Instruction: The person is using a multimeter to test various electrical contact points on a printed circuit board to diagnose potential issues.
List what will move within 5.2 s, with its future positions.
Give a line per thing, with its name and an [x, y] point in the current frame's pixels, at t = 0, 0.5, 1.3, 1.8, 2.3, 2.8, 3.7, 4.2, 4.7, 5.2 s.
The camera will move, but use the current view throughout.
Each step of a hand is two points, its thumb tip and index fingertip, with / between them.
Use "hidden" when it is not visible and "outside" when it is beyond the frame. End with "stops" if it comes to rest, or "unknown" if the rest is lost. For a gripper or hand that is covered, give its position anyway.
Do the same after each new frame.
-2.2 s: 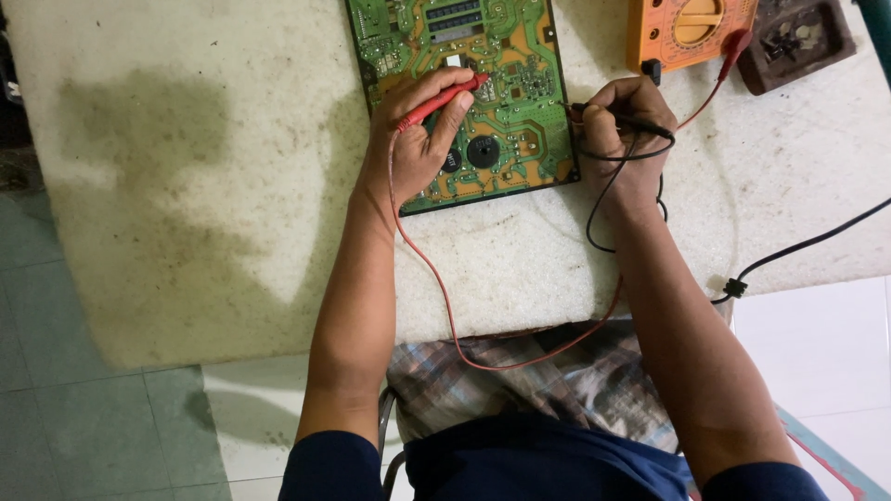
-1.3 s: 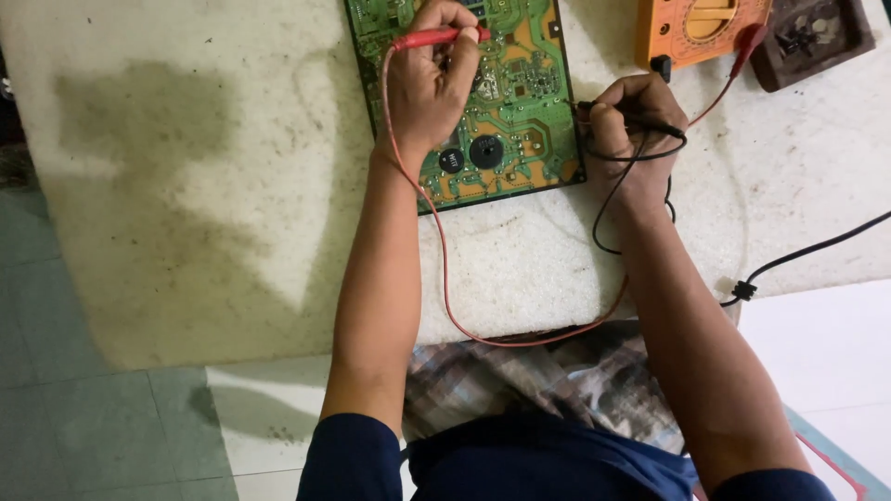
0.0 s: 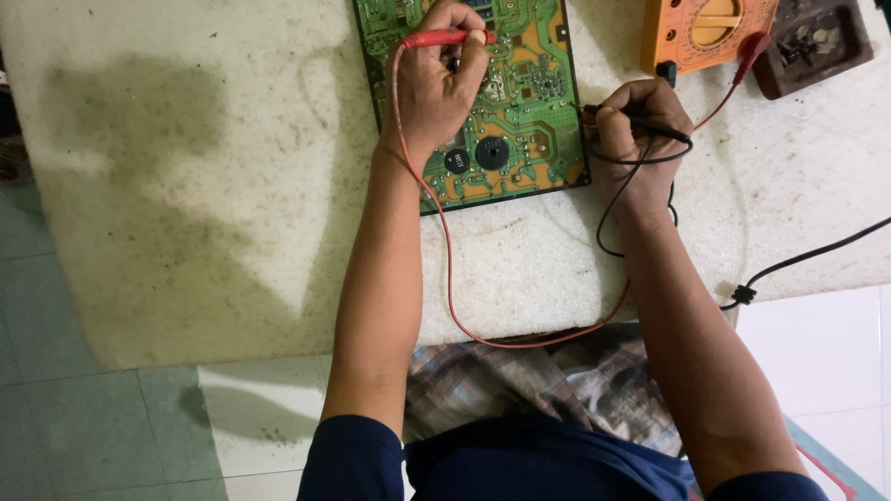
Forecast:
left hand: [475, 35]/[483, 44] [475, 35]/[483, 41] [469, 22]/[479, 25] [473, 24]/[480, 24] [474, 24]/[481, 26] [473, 23]/[480, 26] [472, 23]/[480, 27] [471, 20]/[481, 9] stops

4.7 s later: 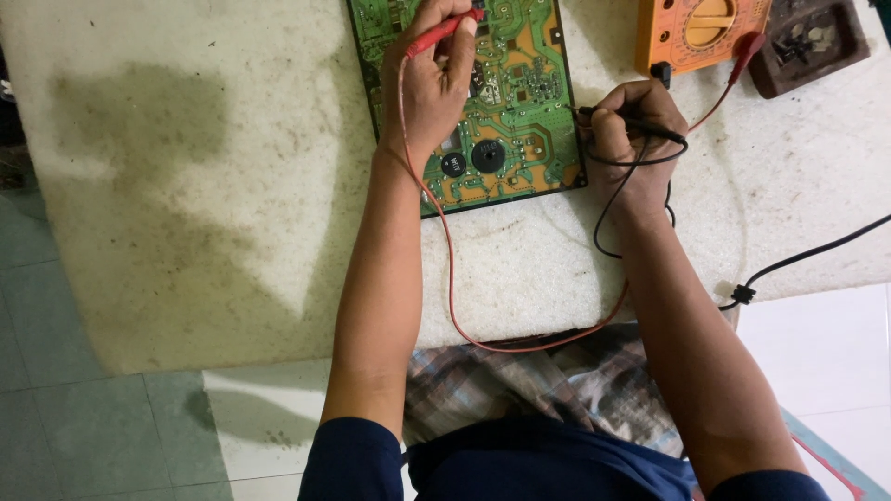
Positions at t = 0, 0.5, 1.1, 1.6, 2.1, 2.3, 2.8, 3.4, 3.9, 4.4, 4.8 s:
red multimeter probe: [443, 29] [443, 29] [444, 27] [446, 27] [447, 27] [447, 26] [446, 27] outside outside stops
left hand: [468, 24]/[474, 13] [468, 23]/[475, 13] [469, 20]/outside [470, 22]/outside [469, 23]/outside [470, 23]/outside [469, 22]/outside outside outside stops

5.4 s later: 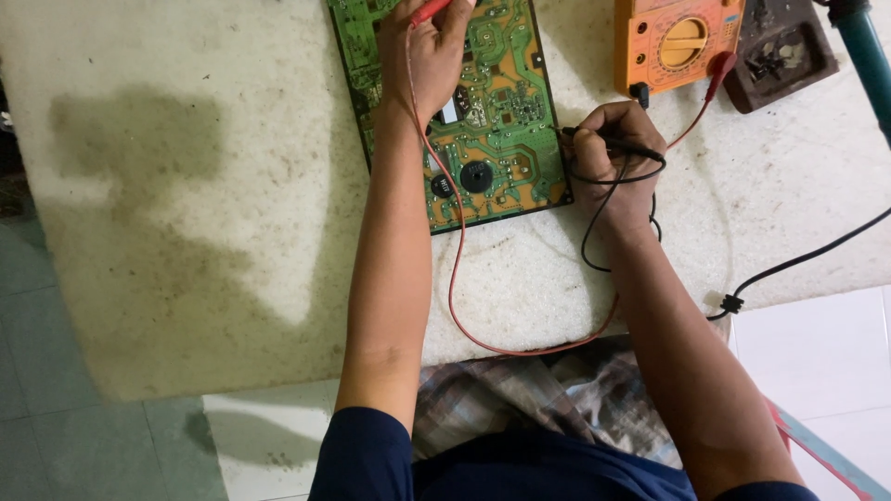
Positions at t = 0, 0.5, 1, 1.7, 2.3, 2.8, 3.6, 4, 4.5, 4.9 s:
red multimeter probe: [432, 8] [432, 8] [431, 9] [452, 10] [426, 5] [430, 5] [439, 8] [421, 9] stops
left hand: outside/[471, 8] outside/[471, 4] outside outside/[485, 2] outside/[469, 17] outside/[472, 4] outside outside outside/[448, 12] outside/[454, 2]

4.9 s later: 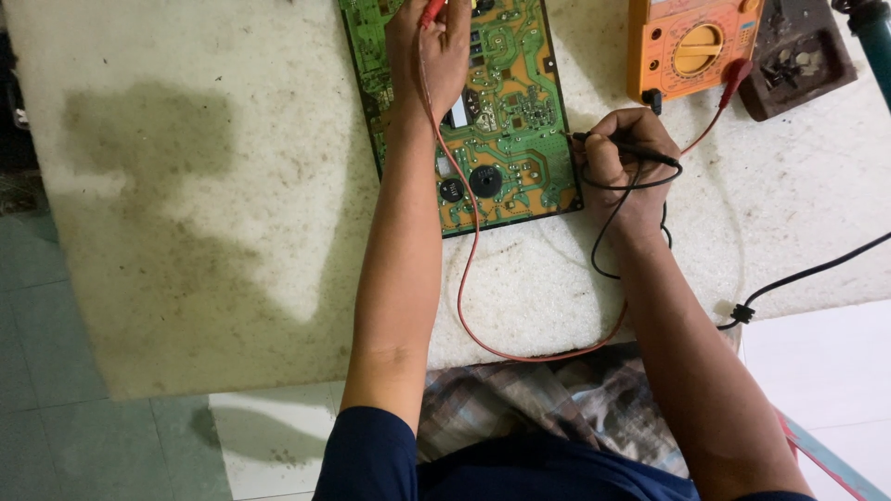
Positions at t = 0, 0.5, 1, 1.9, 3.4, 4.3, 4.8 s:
red multimeter probe: [433, 10] [440, 9] [437, 10] [438, 6] [312, 95] [306, 94] [321, 94]
left hand: outside/[466, 5] outside/[465, 6] outside/[463, 2] outside [331, 82]/[327, 83] [329, 71]/[330, 69] [346, 80]/[339, 81]
right hand: [599, 140]/[598, 141] [597, 138]/[597, 138] [598, 140]/[599, 138] [597, 140]/[597, 138] [605, 127]/[607, 120] stops

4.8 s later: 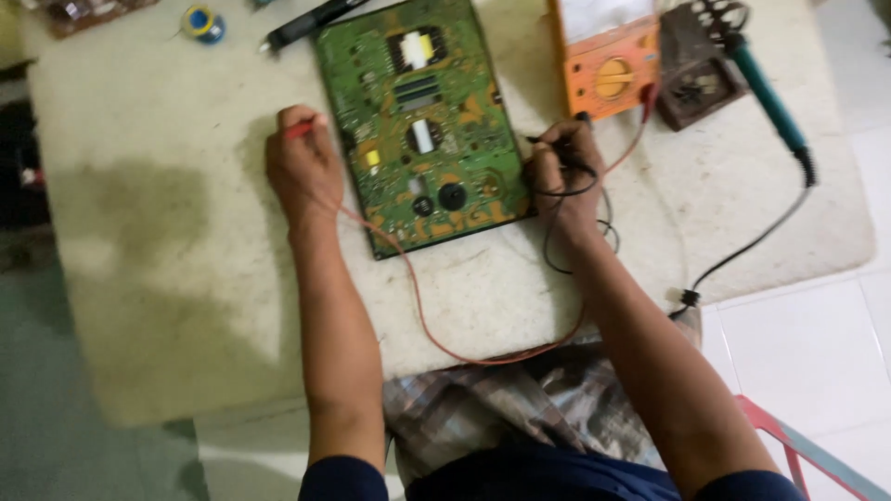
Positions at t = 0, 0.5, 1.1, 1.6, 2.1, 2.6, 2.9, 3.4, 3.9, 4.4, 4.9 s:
red multimeter probe: [299, 129] [295, 124] [300, 126] [293, 126] [296, 126] [287, 125] [290, 125] [276, 129] [300, 130] stops
black multimeter probe: [560, 150] [561, 147] [562, 152] [561, 154] [561, 153] [559, 151] [561, 153] [560, 153] [565, 159] [566, 189] [539, 196]
left hand: [320, 116]/[315, 118] [312, 111]/[314, 118] [316, 115]/[318, 123] [313, 113]/[314, 115] [316, 116]/[319, 121] [312, 115]/[314, 122] [318, 116]/[321, 123] [304, 114]/[308, 119] [324, 123]/[325, 132] stops
right hand: [543, 144]/[546, 138] [545, 143]/[547, 140] [545, 144]/[544, 141] [544, 145]/[543, 140] [542, 146]/[541, 141] [542, 145]/[542, 142] [542, 145]/[543, 142] [542, 148]/[542, 141] [546, 154]/[548, 147] [551, 184]/[550, 173] [523, 190]/[523, 181]

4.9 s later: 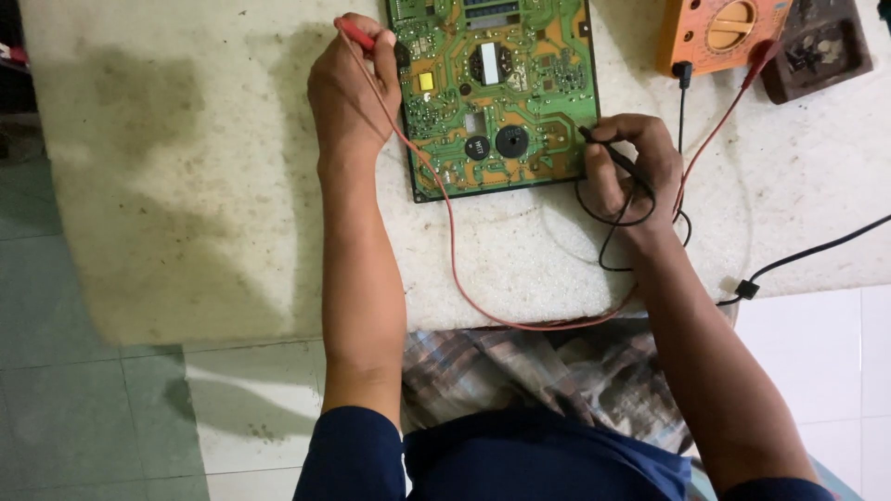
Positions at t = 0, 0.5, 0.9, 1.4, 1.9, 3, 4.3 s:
red multimeter probe: [358, 35] [413, 61] [462, 84] [472, 93] [470, 91] [478, 90] [454, 71]
black multimeter probe: [617, 156] [603, 152] [601, 143] [604, 139] [604, 139] [622, 136] [584, 130]
left hand: [382, 33]/[382, 46] [472, 54]/[474, 50] [512, 94]/[516, 83] [518, 107]/[520, 101] [516, 101]/[519, 96] [519, 97]/[527, 87] [496, 68]/[498, 54]
right hand: [601, 147]/[602, 136] [588, 149]/[592, 135] [582, 140]/[583, 130] [584, 134]/[586, 125] [583, 135]/[586, 127] [602, 126]/[602, 126] [568, 127]/[567, 116]

